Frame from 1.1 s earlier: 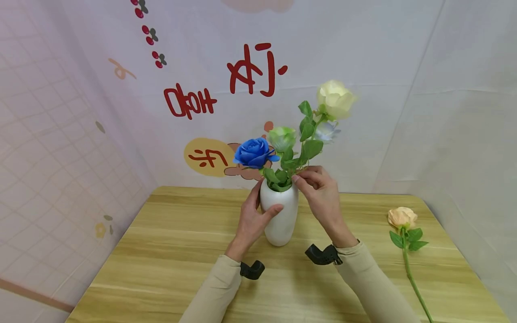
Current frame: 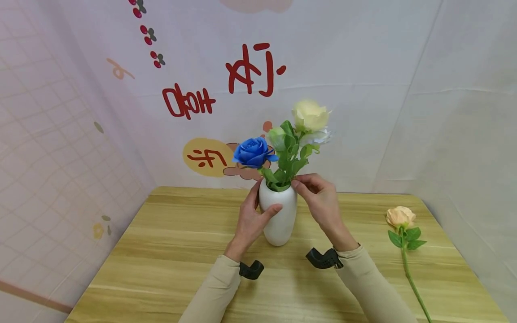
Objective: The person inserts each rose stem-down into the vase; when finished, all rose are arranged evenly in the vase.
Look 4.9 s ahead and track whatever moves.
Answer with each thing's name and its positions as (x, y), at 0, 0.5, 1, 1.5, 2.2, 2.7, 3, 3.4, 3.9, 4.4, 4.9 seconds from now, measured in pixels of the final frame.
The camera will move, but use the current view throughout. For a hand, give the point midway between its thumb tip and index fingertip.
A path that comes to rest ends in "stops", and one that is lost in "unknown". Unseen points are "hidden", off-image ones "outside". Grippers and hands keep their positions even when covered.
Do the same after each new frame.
peach rose: (403, 240) (403, 240) (403, 240) (403, 240) (403, 240) (403, 240) (403, 240) (401, 242) (397, 241) (405, 210) (413, 189)
right hand: (293, 182) (295, 186) (322, 198) (366, 213) (418, 241) (419, 255) (413, 261) (407, 261) (406, 259) (414, 233) (417, 212)

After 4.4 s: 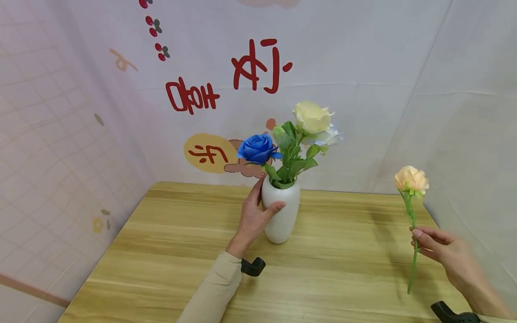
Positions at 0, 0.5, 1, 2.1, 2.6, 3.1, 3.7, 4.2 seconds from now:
peach rose: (411, 210) (427, 190) (422, 173) (403, 137) (394, 128) (370, 131) (345, 152) (334, 164)
right hand: (415, 234) (420, 213) (407, 197) (374, 168) (363, 156) (340, 157) (319, 167) (307, 176)

